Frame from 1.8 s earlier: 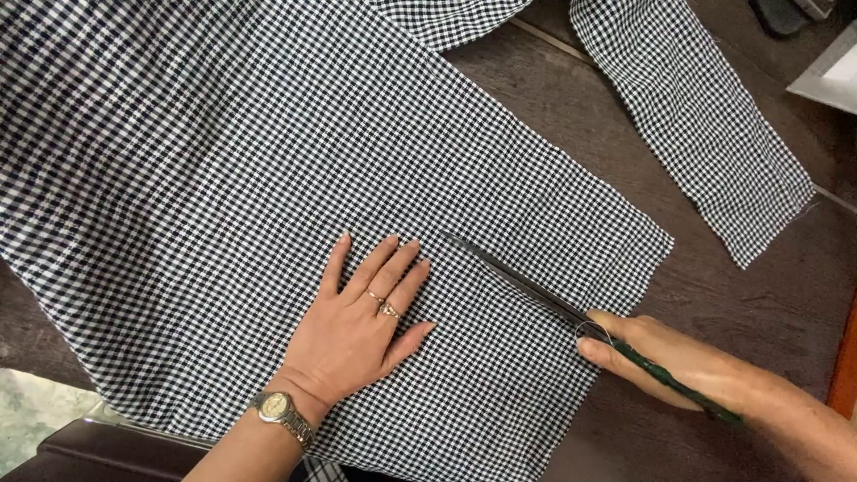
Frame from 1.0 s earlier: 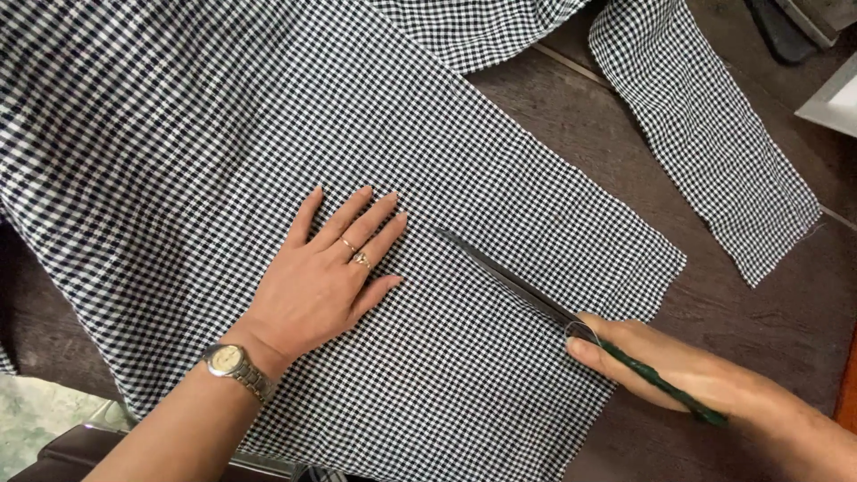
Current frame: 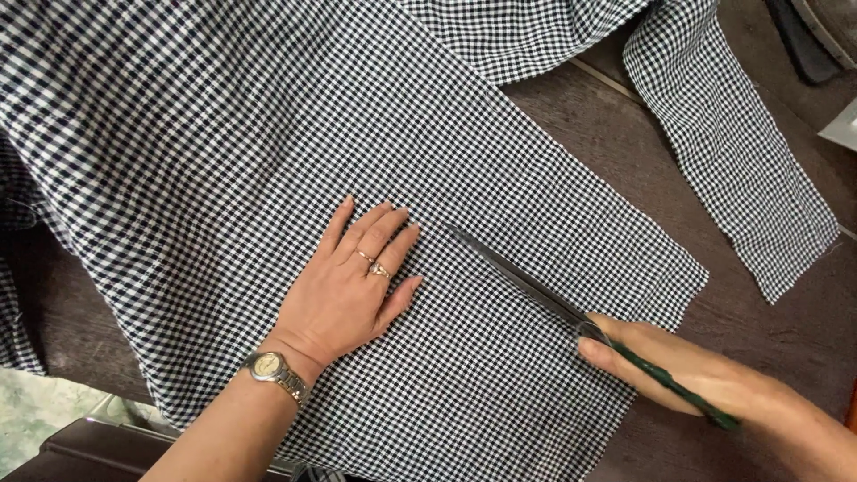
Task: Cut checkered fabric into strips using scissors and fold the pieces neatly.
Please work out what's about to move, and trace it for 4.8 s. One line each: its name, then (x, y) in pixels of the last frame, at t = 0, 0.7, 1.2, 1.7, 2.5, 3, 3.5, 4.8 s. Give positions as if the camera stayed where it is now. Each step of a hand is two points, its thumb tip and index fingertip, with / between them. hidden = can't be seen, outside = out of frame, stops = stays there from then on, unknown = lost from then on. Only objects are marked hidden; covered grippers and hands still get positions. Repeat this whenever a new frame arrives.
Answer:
green-handled scissors: (587, 325) (555, 304) (539, 293) (518, 280) (481, 255) (487, 256) (578, 308) (793, 378)
large checkered fabric piece: (321, 214) (316, 219) (307, 215) (303, 215) (294, 208) (292, 209) (309, 201) (491, 272)
left hand: (424, 279)/(418, 225) (422, 278)/(412, 233) (421, 275)/(400, 240) (416, 272)/(394, 242) (416, 277)/(392, 245) (416, 276)/(392, 244) (419, 279)/(405, 240) (614, 425)/(661, 367)
right hand: (583, 348)/(589, 314) (542, 323)/(569, 348) (520, 313)/(555, 336) (499, 297)/(530, 322) (458, 274)/(484, 307) (460, 269)/(474, 300) (565, 329)/(581, 342) (750, 394)/(798, 391)

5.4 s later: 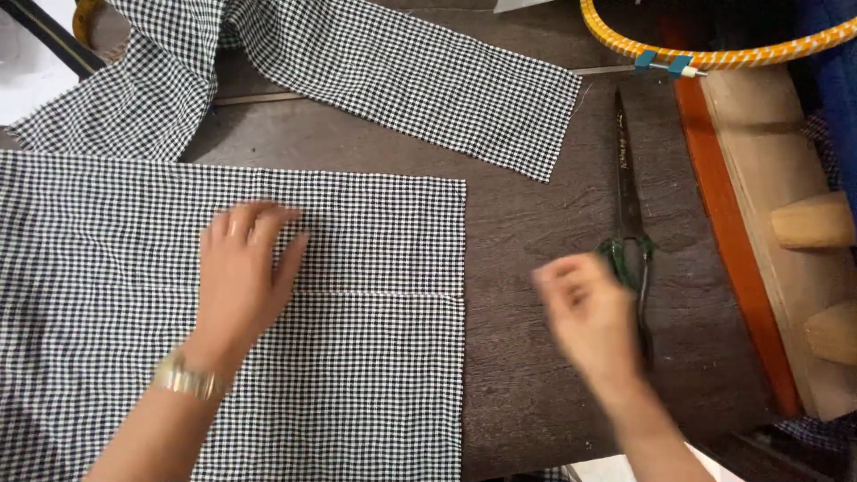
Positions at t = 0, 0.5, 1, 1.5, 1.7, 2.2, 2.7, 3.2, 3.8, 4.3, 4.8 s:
large checkered fabric piece: (214, 321) (236, 324) (217, 350) (231, 333) (251, 376) (234, 341) (241, 340) (245, 337) (259, 341) (260, 350) (211, 360)
left hand: (307, 239)/(299, 213) (343, 162)/(334, 136) (365, 356)/(364, 368) (379, 286)/(370, 277) (368, 295)/(333, 301) (386, 302)/(365, 295) (384, 293)/(365, 290) (385, 282)/(364, 280) (440, 321)/(458, 289) (438, 330)/(456, 286) (427, 325)/(445, 303)
right hand: (538, 282)/(544, 302) (465, 287)/(473, 286) (404, 394)/(388, 357) (421, 349)/(463, 365) (428, 356)/(415, 348) (444, 337)/(487, 361) (447, 333)/(478, 359) (445, 328)/(477, 354) (447, 323)/(479, 355) (451, 336)/(479, 356) (456, 371)/(441, 360)

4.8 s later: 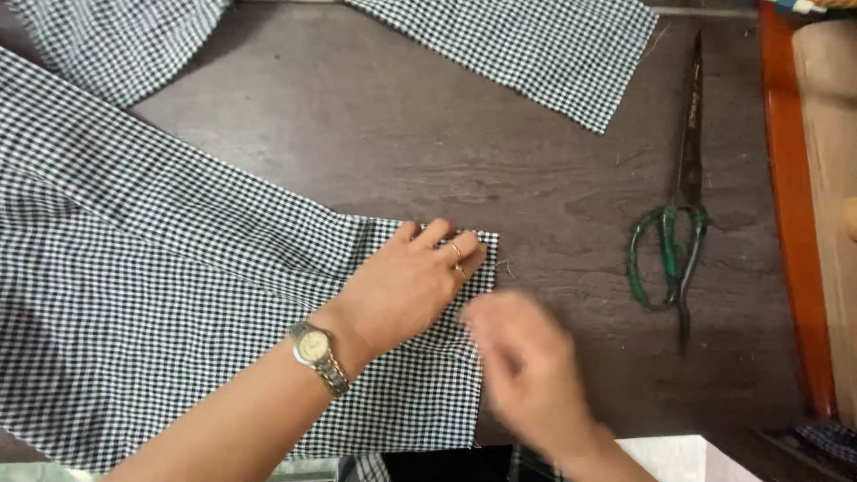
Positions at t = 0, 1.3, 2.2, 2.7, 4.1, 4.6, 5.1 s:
green-handled scissors: (687, 191) (687, 191) (687, 191) (687, 191) (684, 192) (628, 222) (691, 363)
large checkered fabric piece: (214, 288) (178, 323) (222, 320) (234, 318) (212, 320) (202, 321) (215, 323)
left hand: (447, 279)/(469, 258) (305, 312)/(305, 358) (392, 345)/(376, 354) (415, 351)/(468, 340) (409, 344)/(453, 338) (421, 359)/(453, 327) (424, 350)/(450, 321)
right hand: (481, 327)/(465, 315) (482, 258)/(460, 241) (471, 275)/(464, 241) (489, 265)/(463, 245) (657, 234)/(692, 199) (614, 266)/(641, 263) (715, 382)/(681, 355)

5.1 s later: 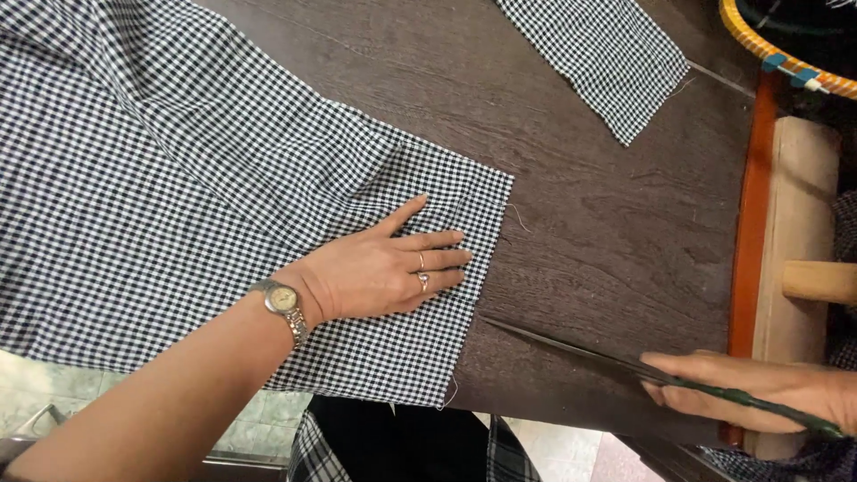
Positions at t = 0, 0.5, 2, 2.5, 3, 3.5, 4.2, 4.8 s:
green-handled scissors: (649, 374) (631, 360) (612, 356) (612, 355) (607, 356) (571, 346) (564, 341) (535, 333)
large checkered fabric piece: (221, 208) (232, 216) (241, 232) (236, 243) (223, 235) (216, 239) (206, 241) (190, 243)
left hand: (430, 300)/(464, 276) (438, 289)/(443, 277) (405, 339)/(411, 316) (401, 339)/(411, 316) (402, 338)/(405, 315) (404, 339)/(399, 317) (402, 340)/(384, 333) (399, 341)/(375, 338)
right hand: (668, 391)/(637, 369) (644, 383)/(613, 360) (603, 374)/(621, 372) (602, 370)/(626, 372) (615, 379)/(596, 339) (566, 362)/(586, 372) (569, 360)/(561, 323) (524, 346)/(547, 351)

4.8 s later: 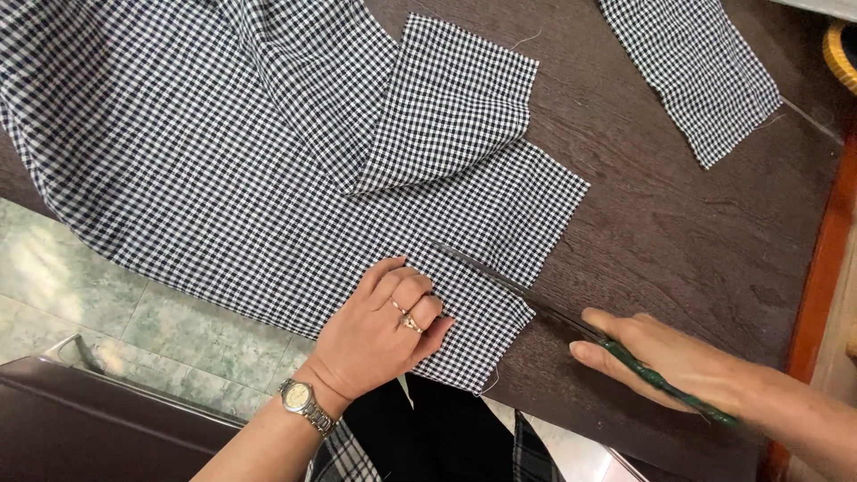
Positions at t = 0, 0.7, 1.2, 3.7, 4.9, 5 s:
green-handled scissors: (592, 333) (542, 306) (548, 305) (812, 166) stops
large checkered fabric piece: (281, 181) (271, 178) (265, 178) hidden (302, 105) (309, 111)
right hand: (572, 349)/(592, 359) (533, 326)/(537, 295) (535, 322)/(577, 329) (553, 187)/(564, 153) (633, 136)/(636, 127) (609, 156)/(614, 141)

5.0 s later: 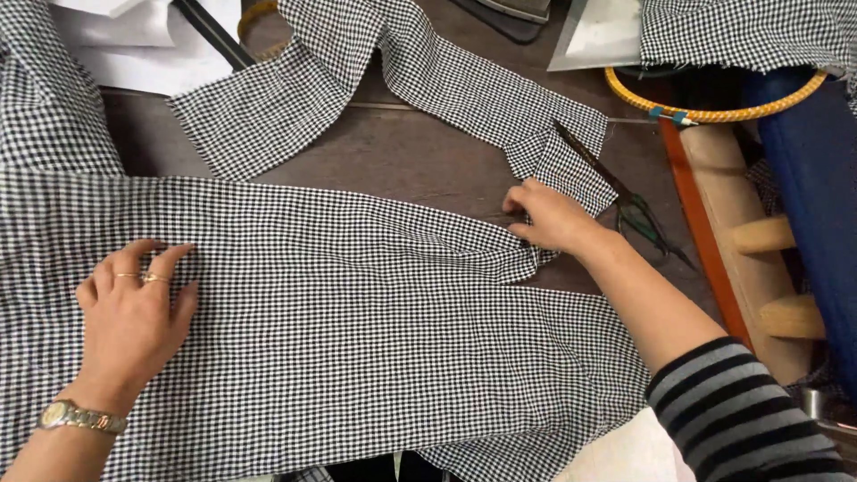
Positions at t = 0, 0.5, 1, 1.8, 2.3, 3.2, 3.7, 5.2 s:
green-handled scissors: (620, 191) (620, 191) (623, 195) (657, 185) (671, 253) (613, 271) (601, 285) (574, 286)
large checkered fabric piece: (301, 321) (320, 319) (322, 332) (340, 339) (353, 337) (352, 341) (359, 334) (372, 336)
left hand: (195, 292)/(181, 252) (173, 326)/(161, 282) (247, 340)/(230, 309) (213, 361)/(170, 351) (264, 355)/(207, 356) (472, 377)/(467, 323) (297, 371)/(260, 332) (281, 370)/(259, 329)
right hand: (511, 231)/(509, 217) (547, 184)/(552, 167) (641, 232)/(628, 186) (638, 215)/(648, 209) (688, 270)/(657, 248) (645, 278)/(607, 258) (648, 298)/(601, 275) (596, 296)/(569, 284)

